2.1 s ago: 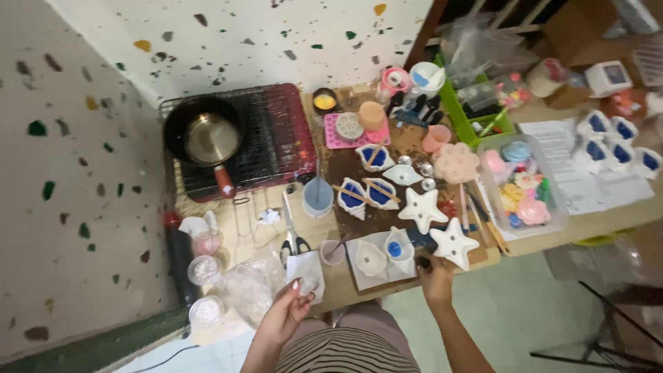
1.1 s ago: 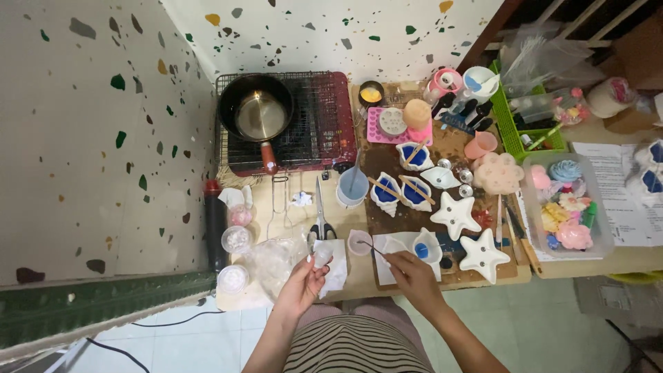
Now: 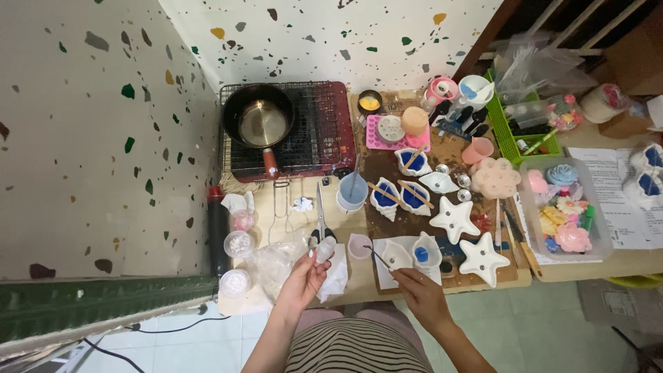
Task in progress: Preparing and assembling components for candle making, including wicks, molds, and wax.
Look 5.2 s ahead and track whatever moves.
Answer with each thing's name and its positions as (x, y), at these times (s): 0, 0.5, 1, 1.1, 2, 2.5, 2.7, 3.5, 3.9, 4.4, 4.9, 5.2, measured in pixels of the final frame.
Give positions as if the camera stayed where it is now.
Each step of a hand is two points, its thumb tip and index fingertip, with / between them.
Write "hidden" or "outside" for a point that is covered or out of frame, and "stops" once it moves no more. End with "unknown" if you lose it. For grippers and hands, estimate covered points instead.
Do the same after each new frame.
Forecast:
small clear bottle: (325, 250) (329, 251) (346, 251) (349, 253) (355, 257) (356, 258) (354, 259) (332, 257) (326, 259) stops
thin metal stirring spoon: (380, 258) (389, 256) (393, 245) (392, 248) (387, 256) (389, 255) (389, 255) (390, 250) (366, 248) (361, 249) stops
left hand: (311, 252)/(321, 250) (315, 255)/(322, 250) (332, 252)/(336, 246) (335, 253)/(339, 248) (342, 256)/(347, 253) (342, 255)/(346, 253) (340, 256)/(345, 254) (318, 256)/(323, 254) (310, 260)/(316, 256) stops
right hand: (401, 286)/(393, 271) (417, 261)/(410, 257) (433, 244)/(422, 242) (427, 247)/(417, 244) (418, 249)/(407, 249) (421, 250)/(410, 249) (424, 249)/(414, 249) (419, 245)/(411, 245) (376, 253)/(373, 245) (368, 251)/(364, 244) stops

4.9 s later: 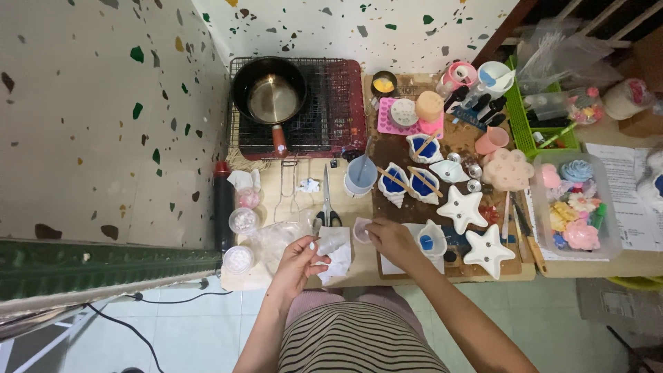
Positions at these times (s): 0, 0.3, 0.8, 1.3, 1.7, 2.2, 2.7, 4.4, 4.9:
small clear bottle: (329, 243) (329, 245) (329, 244) (328, 244) (325, 245) (354, 236) (391, 243) (542, 111) (524, 120)
black bottle cap: (450, 256) (450, 256) (450, 256) (450, 256) (452, 255) (455, 255) (421, 246) (558, 107) (525, 117)
thin metal stirring spoon: (367, 233) (368, 232) (366, 232) (368, 232) (375, 221) (375, 221) hidden hidden hidden
left hand: (313, 244)/(320, 240) (313, 244)/(320, 240) (313, 243)/(321, 240) (313, 243)/(321, 240) (309, 243)/(317, 240) (334, 238)/(341, 233) (376, 239)/(380, 236) unknown
right hand: (372, 236)/(369, 230) (372, 235)/(368, 229) (370, 233)/(368, 228) (373, 231)/(370, 225) (443, 232)/(447, 223) (449, 259)/(453, 247) (423, 261)/(423, 240) (553, 105)/(540, 103) (522, 122)/(525, 110)

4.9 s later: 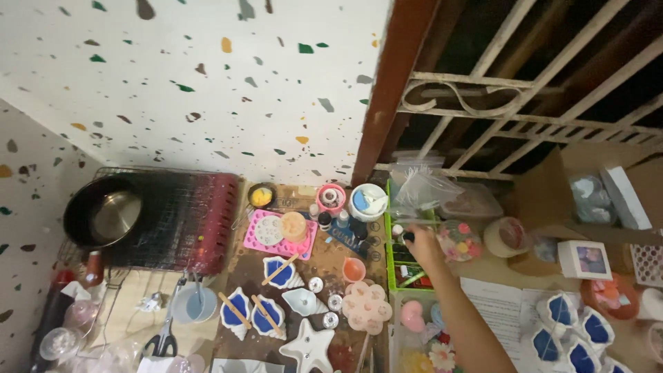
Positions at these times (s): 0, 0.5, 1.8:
small clear vial with white cap: (397, 230) (396, 275) outside
right hand: (405, 241)/(408, 229) (395, 282)/(397, 285) outside

